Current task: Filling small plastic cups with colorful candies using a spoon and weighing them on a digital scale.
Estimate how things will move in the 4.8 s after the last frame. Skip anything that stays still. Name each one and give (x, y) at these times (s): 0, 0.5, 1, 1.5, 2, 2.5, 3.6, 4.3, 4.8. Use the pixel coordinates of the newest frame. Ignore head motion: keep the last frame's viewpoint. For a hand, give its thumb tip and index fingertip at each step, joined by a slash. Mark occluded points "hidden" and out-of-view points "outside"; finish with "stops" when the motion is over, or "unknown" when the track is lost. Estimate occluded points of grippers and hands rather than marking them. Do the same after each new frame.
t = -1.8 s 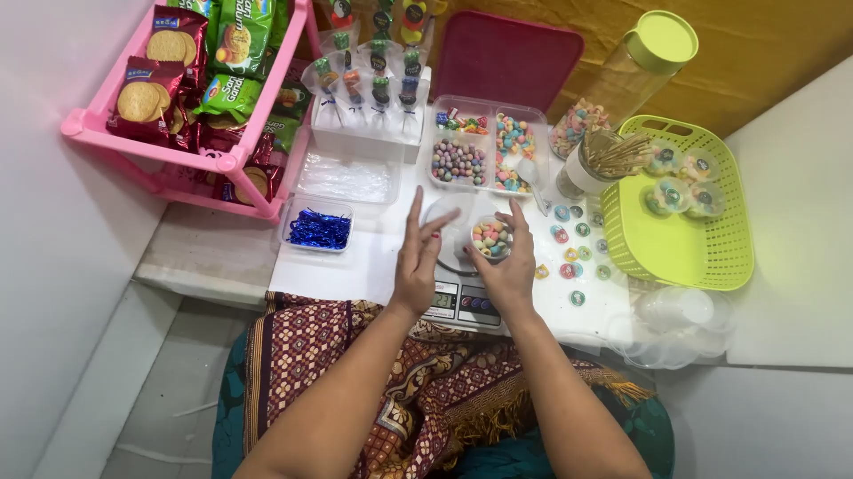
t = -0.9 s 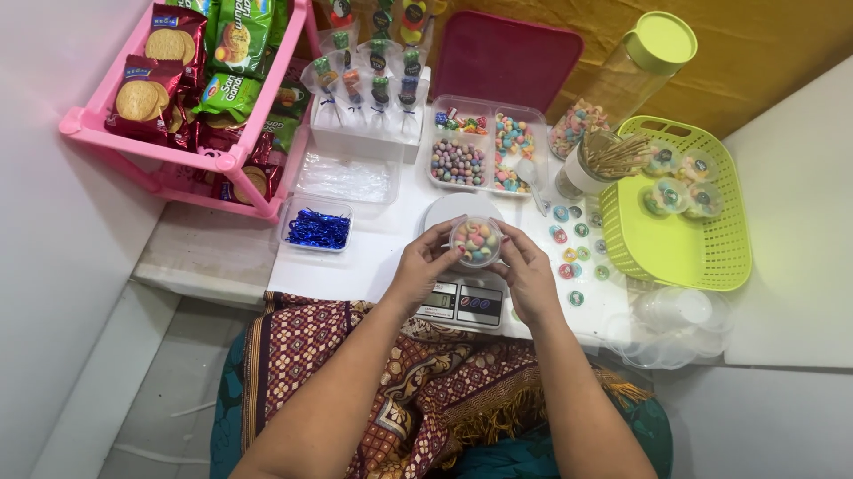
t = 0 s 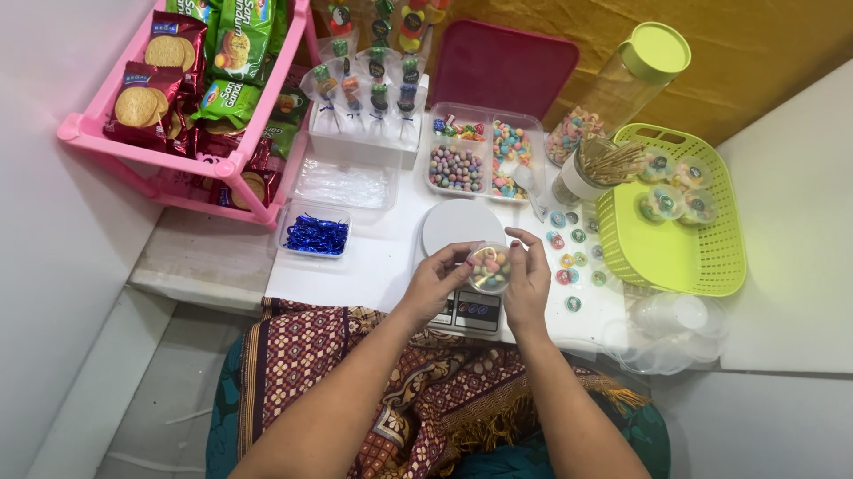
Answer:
clear lidded cup full of candies: (489, 267) (487, 268) (482, 269) (485, 258) (488, 261) (487, 265) (486, 269) (473, 252) (479, 241)
left hand: (476, 262)/(478, 245) (472, 263)/(476, 246) (470, 258)/(476, 246) (478, 268)/(474, 237) (488, 279)/(479, 243) (477, 262)/(479, 242) (479, 263)/(482, 245) (457, 247)/(462, 232) (456, 244)/(453, 223)
right hand: (521, 245)/(509, 231) (516, 242)/(505, 232) (503, 244)/(505, 240) (519, 241)/(508, 231) (519, 243)/(509, 234) (517, 242)/(504, 236) (506, 243)/(505, 241) stops

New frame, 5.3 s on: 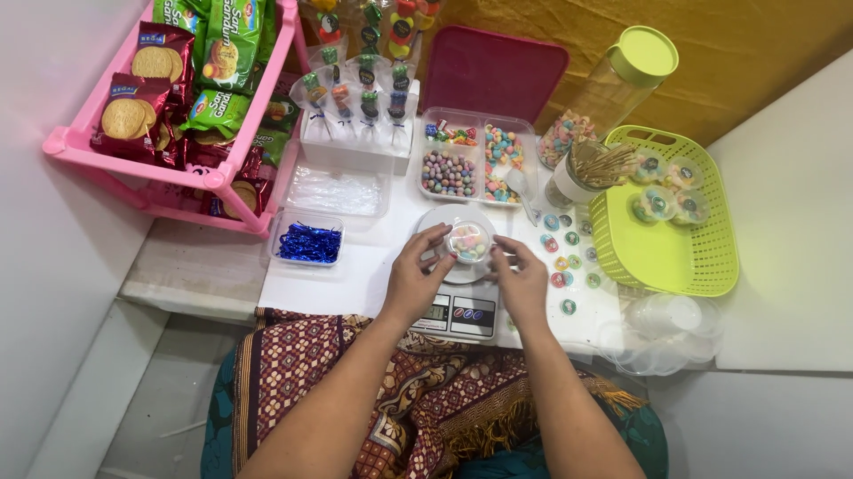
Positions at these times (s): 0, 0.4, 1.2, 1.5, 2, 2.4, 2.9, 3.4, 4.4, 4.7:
small round dark sticker: hidden (570, 223) (479, 244) (457, 254) (455, 242) (459, 237) (493, 228) (475, 238) (467, 241) (460, 245)
left hand: (456, 251)/(450, 228) (448, 248)/(445, 230) (465, 255)/(466, 239) (453, 253)/(457, 250) (450, 245)/(456, 231) (450, 243)/(453, 222) (461, 242)/(444, 212) (459, 243)/(461, 217) (466, 256)/(462, 226) (452, 248)/(449, 223)
right hand: (494, 249)/(494, 238) (572, 231)/(578, 221) (493, 244)/(483, 243) (463, 256)/(457, 256) (621, 428)/(630, 439) (511, 250)/(517, 243) (498, 229)/(501, 226) (479, 236)/(480, 235) (463, 241)/(468, 224) (451, 256)/(460, 217)

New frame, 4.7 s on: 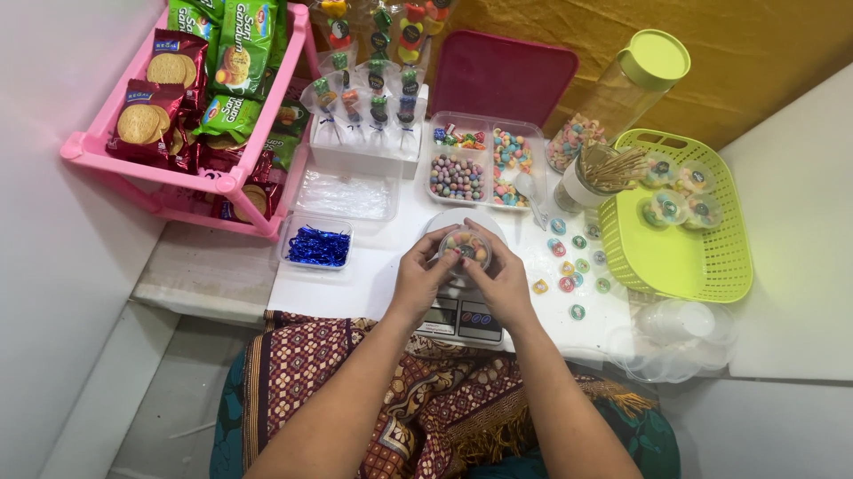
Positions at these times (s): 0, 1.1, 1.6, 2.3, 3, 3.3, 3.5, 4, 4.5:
clear lidded cup full of candies: (467, 251) (475, 261) (471, 259) (470, 259) (470, 257) (464, 254) (480, 247) (638, 219) (632, 205)
small round dark sticker: (467, 250) (475, 257) (473, 258) (471, 258) (470, 257) (465, 253) (481, 244) (636, 221) (631, 202)
left hand: (458, 253)/(455, 228) (460, 261)/(466, 239) (458, 257)/(463, 235) (456, 258)/(461, 236) (458, 258)/(460, 233) (454, 249)/(451, 221) (444, 240)/(450, 223) stops
right hand: (458, 261)/(467, 222) (462, 256)/(468, 234) (497, 239)/(469, 224) (494, 242)/(471, 225) (464, 261)/(474, 221) (485, 252)/(484, 230) (504, 246)/(504, 228) (653, 230)/(664, 225) (659, 225)/(663, 220)

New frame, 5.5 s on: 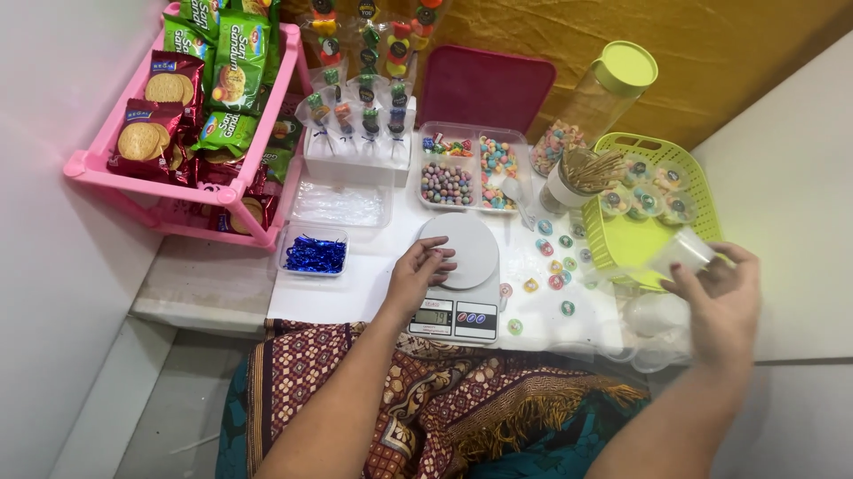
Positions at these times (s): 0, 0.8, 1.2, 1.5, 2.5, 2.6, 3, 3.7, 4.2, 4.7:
clear cup with open hinged lid: (677, 258) (471, 236) (470, 236) (469, 236) (454, 245) (454, 246) (455, 254) (473, 252) (455, 253) (453, 249)
empty clear plastic cup: (693, 249) (526, 236) (519, 238) (496, 240) (674, 309) (663, 311) stops
clear plastic spoon: (514, 196) (514, 196) (514, 196) (514, 196) (514, 196) (514, 196) (514, 196) (514, 196) (514, 196) (507, 161)
left hand: (438, 254)/(445, 241) (479, 286)/(471, 255) (470, 281)/(473, 260) (418, 253)/(431, 239) (413, 247)/(432, 236) (414, 246)/(431, 236) (418, 250)/(435, 242) (413, 234)/(415, 208) (466, 271)/(438, 214) (470, 274)/(451, 229)
right hand: (681, 272)/(714, 248) (532, 250)/(533, 208) (539, 251)/(523, 213) (468, 247)/(478, 205) (672, 324)/(683, 291) (655, 326)/(664, 296) (461, 277)/(482, 219) (456, 261)/(488, 226) (519, 245)/(537, 232) (533, 160)/(524, 153)

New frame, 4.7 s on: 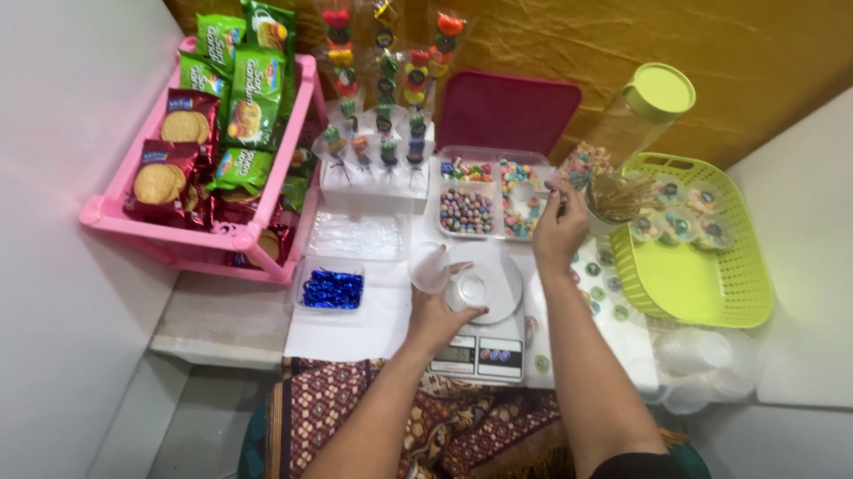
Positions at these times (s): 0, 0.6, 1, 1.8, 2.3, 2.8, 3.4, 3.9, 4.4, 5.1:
clear plastic spoon: (529, 194) (519, 194) (527, 182) (549, 229) (539, 236) (549, 222) (550, 230) (545, 232) (553, 233) (499, 284)
spoonful of colorful candies: hidden hidden hidden hidden hidden hidden hidden hidden (521, 226) (476, 273)
left hand: (490, 314)/(470, 265) (485, 315)/(468, 273) (489, 313)/(470, 270) (492, 313)/(472, 271) (493, 308)/(472, 269) (492, 296)/(467, 255) (486, 298)/(460, 262) (489, 301)/(465, 258) (485, 299)/(459, 261) (482, 300)/(457, 259)
right hand: (556, 192)/(546, 185) (526, 206)/(518, 199) (542, 197)/(536, 190) (572, 232)/(560, 229) (565, 243)/(551, 234) (571, 238)/(566, 224) (570, 239)/(556, 229) (575, 241)/(563, 229) (593, 246)/(580, 237) (534, 292)/(520, 280)

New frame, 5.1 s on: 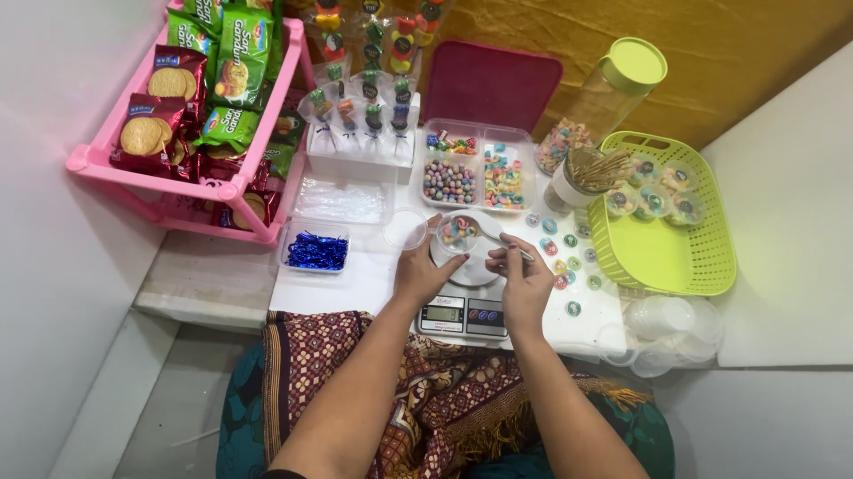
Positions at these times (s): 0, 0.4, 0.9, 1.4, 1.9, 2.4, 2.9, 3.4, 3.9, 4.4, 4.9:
clear plastic spoon: (480, 236) (470, 251) (462, 248) (470, 244) (471, 244) (470, 237) (459, 240) (465, 238) (502, 193) (519, 175) (500, 148)
right hand: (514, 246)/(501, 236) (485, 256)/(474, 253) (481, 255)/(470, 251) (492, 249)/(479, 246) (498, 248)/(484, 246) (496, 245)/(484, 236) (486, 253)/(473, 247) (499, 247)/(483, 241) (527, 209)/(516, 200) (535, 190)/(527, 182) (525, 158)/(512, 149)

